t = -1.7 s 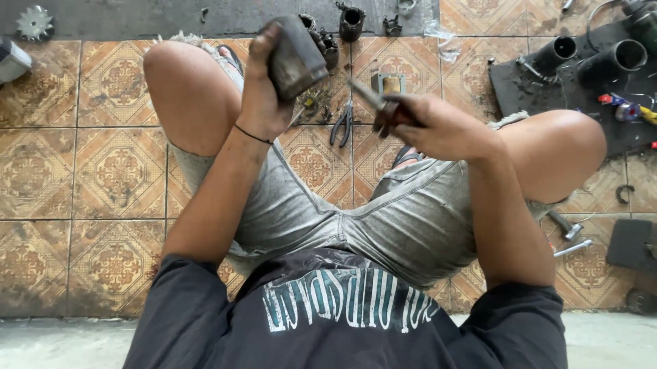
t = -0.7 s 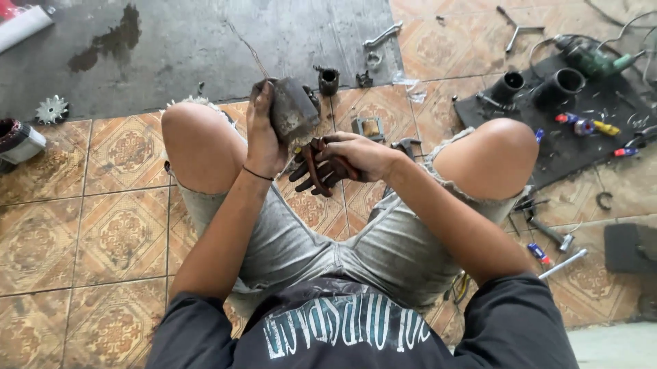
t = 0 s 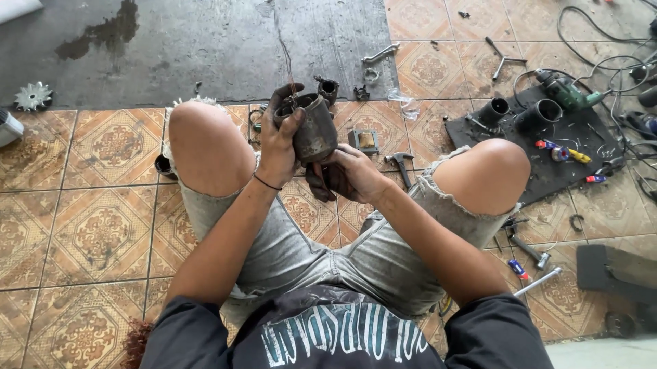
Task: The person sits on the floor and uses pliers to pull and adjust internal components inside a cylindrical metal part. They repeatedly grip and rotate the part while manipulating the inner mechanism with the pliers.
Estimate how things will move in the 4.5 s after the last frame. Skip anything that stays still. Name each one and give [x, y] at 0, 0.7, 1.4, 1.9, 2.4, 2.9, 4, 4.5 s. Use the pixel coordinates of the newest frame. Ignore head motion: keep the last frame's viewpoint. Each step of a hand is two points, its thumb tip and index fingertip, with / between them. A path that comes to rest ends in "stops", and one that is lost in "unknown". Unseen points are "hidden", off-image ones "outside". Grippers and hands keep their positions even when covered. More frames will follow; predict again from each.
dark cylindrical metal motor housing: [311, 128] [292, 107] [244, 97] [249, 111] [268, 114] [250, 110] [279, 123] [290, 142]
red-handled needle-nose pliers: [320, 174] [309, 163] [301, 186] [314, 176] [311, 170] [319, 196] [319, 174] [318, 180]
left hand: [307, 111]/[307, 87] [263, 85]/[277, 78] [201, 78]/[228, 70] [213, 91]/[251, 78] [230, 98]/[268, 85] [213, 90]/[250, 80] [250, 101]/[271, 95] [295, 136]/[286, 95]
right hand: [319, 157]/[318, 156] [312, 162]/[308, 174] [303, 194]/[298, 205] [321, 193]/[312, 193] [316, 189]/[315, 189] [337, 209]/[317, 199] [327, 192]/[316, 177] [318, 198]/[311, 193]

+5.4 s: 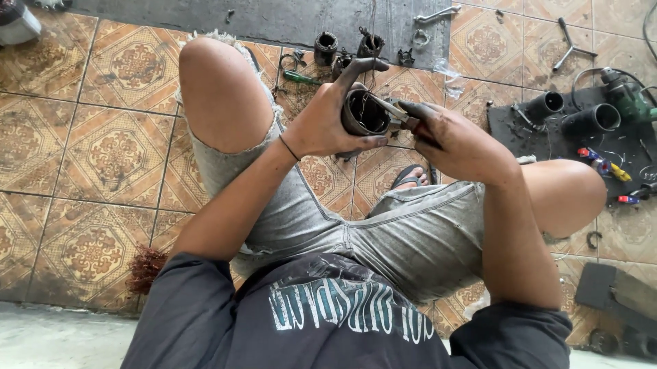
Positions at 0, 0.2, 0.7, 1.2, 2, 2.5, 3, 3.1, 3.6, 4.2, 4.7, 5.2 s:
dark cylindrical metal motor housing: [364, 115] [364, 117] [362, 118] [348, 114] [356, 127] [359, 113] [353, 116] [355, 116] [358, 127] [356, 123] [357, 119] [343, 119]
red-handled needle-nose pliers: [402, 119] [399, 117] [564, 96] [459, 121] [383, 127] [409, 122] [424, 128] [397, 137] [385, 132] [380, 129] [395, 132] [409, 132]
left hand: [388, 145]/[378, 68] [387, 147]/[385, 73] [370, 158]/[380, 79] [365, 145]/[369, 90] [368, 156]/[378, 108] [368, 151]/[371, 99] [370, 143]/[368, 102] [372, 144]/[372, 109] [372, 154]/[374, 118] [370, 154]/[370, 116] [365, 153]/[368, 107] [353, 151]/[349, 111]
right hand: [417, 141]/[398, 105] [411, 140]/[397, 103] [552, 121]/[548, 89] [467, 144]/[452, 133] [399, 151]/[384, 124] [407, 145]/[405, 127] [426, 143]/[421, 142] [404, 162]/[388, 123] [395, 158]/[380, 118] [389, 155]/[378, 118] [398, 146]/[394, 131] [414, 155]/[401, 131]

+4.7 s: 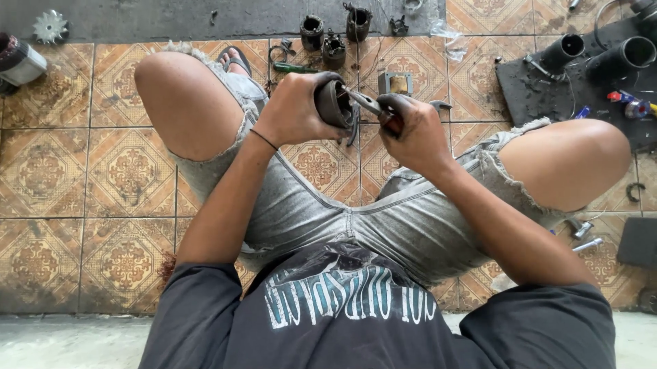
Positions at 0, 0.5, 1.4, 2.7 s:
red-handled needle-nose pliers: [379, 111] [395, 108] [365, 114] [367, 130]
left hand: [347, 138]/[343, 89] [337, 137]/[329, 97] [353, 129]/[341, 90] [340, 118]/[342, 79]
right hand: [385, 125]/[377, 110] [404, 132]/[387, 108] [373, 139]/[355, 102] [367, 149]/[360, 134]

